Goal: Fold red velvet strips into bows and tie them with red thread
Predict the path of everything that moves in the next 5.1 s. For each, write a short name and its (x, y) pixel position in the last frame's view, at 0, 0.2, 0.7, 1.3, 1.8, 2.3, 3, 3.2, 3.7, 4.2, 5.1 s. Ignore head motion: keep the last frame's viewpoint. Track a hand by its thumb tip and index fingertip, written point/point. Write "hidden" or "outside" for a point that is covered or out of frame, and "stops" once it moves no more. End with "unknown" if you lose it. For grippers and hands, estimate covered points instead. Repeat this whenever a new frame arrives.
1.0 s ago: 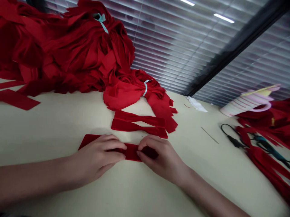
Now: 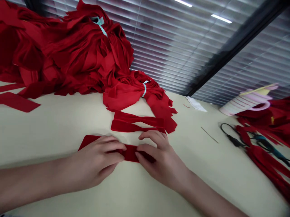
folded red velvet strip: (122, 152) (123, 152) (121, 151) (123, 149) (127, 153) (127, 151) (128, 152) (126, 150) (128, 150) (127, 150) (130, 152)
left hand: (117, 159)/(126, 163) (117, 159)/(125, 163) (109, 144)/(117, 144) (115, 140)/(115, 143) (122, 146)/(123, 149) (121, 145)/(125, 147) (122, 159)/(129, 160) (118, 169)/(128, 162) (117, 163)/(127, 160) (117, 164)/(129, 160) (127, 159)/(126, 165)
right hand: (141, 150)/(137, 153) (134, 152)/(127, 155) (131, 153)/(125, 155) (130, 154)/(127, 156) (139, 155)/(134, 148) (134, 150)/(132, 147) (135, 151)/(134, 149) (135, 150)/(132, 152) (135, 149)/(130, 150) (135, 149)/(129, 150) (138, 146)/(132, 144)

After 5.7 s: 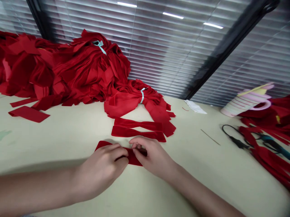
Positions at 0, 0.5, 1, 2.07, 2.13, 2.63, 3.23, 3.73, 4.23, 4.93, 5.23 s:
folded red velvet strip: (130, 156) (129, 156) (129, 155) (125, 155) (126, 156) (124, 154) (121, 155) (121, 152) (121, 154) stops
left hand: (127, 161)/(126, 167) (126, 160)/(127, 167) (125, 162)/(128, 168) (121, 158)/(121, 157) (121, 158)/(120, 157) (106, 150)/(109, 148) (93, 143)/(96, 151) (88, 144)/(97, 152) (86, 146)/(95, 153) (89, 165)/(92, 156) (96, 143)/(96, 149)
right hand: (137, 149)/(130, 148) (136, 152)/(132, 155) (132, 157)/(131, 164) (132, 158)/(131, 166) (132, 158)/(131, 167) (133, 158)/(131, 167) (133, 159)/(130, 165) (128, 161)/(126, 160) (131, 159)/(128, 163) (133, 159)/(131, 165) (133, 159)/(131, 165)

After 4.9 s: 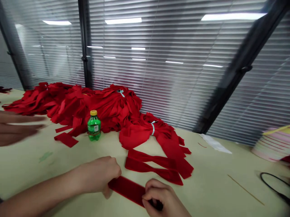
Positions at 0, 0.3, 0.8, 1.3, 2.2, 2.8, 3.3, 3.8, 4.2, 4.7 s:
folded red velvet strip: (135, 192) (134, 192) (136, 192) (143, 190) (149, 196) (146, 196) stops
left hand: (106, 197)/(110, 187) (114, 173)/(113, 180) (109, 175)/(110, 177) (139, 212)/(141, 211) (144, 198)/(141, 207) (143, 197)/(141, 207) (140, 196)/(139, 207) (140, 198)/(141, 207) (140, 198)/(140, 207) (145, 198)/(144, 206)
right hand: (148, 200)/(146, 208) (148, 200)/(146, 209) (148, 200)/(145, 207) (150, 202)/(146, 209) (171, 201)/(169, 207) (175, 205)/(174, 211) (182, 209)/outside outside outside outside

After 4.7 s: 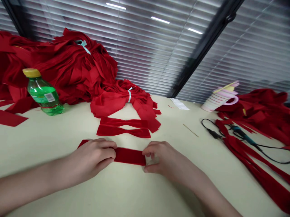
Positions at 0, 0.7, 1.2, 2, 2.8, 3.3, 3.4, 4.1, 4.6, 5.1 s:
right hand: (147, 168)/(145, 163) (122, 153)/(121, 155) (121, 152)/(121, 156) (122, 153)/(121, 157) (123, 152)/(122, 155) (118, 156)/(114, 160) (117, 156)/(113, 159) (119, 156)/(114, 158) (117, 156)/(114, 159) (120, 151)/(116, 156)

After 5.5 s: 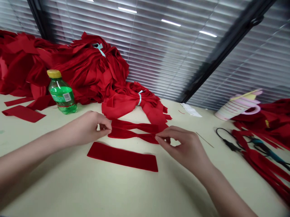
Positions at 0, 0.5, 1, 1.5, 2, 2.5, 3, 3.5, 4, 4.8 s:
folded red velvet strip: (123, 157) (123, 157) (124, 157) (133, 151) (136, 147) (136, 147) (136, 147) (135, 147) stops
left hand: (110, 131)/(112, 135) (102, 137)/(100, 142) (95, 141)/(90, 145) (102, 138)/(105, 140) (109, 139)/(106, 143) (107, 133)/(106, 139) (117, 144)/(117, 139) (112, 147)/(115, 142) (109, 146)/(111, 146) (109, 147)/(112, 146)
right hand: (160, 137)/(156, 139) (158, 148)/(159, 153) (153, 157)/(159, 153) (160, 152)/(165, 148) (162, 146)/(168, 144) (166, 143)/(167, 145) (163, 147)/(162, 146) (148, 151)/(144, 149) (147, 152)/(143, 153) (142, 150)/(136, 148)

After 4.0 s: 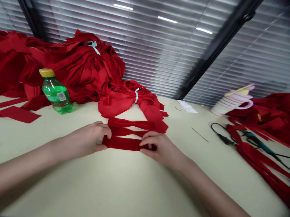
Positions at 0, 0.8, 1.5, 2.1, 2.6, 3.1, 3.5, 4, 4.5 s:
left hand: (106, 144)/(108, 144) (106, 145)/(109, 144) (107, 146)/(110, 146) (102, 141)/(101, 149) (99, 138)/(102, 146) (100, 141)/(102, 139) (120, 143)/(123, 144) (143, 164)/(139, 145) (142, 165)/(137, 148)
right hand: (143, 149)/(140, 149) (139, 146)/(133, 145) (137, 145)/(133, 145) (136, 146)/(133, 146) (136, 145)/(133, 145) (136, 146)/(132, 146) (136, 145)/(132, 146) (141, 146)/(136, 150) (166, 140)/(164, 141)

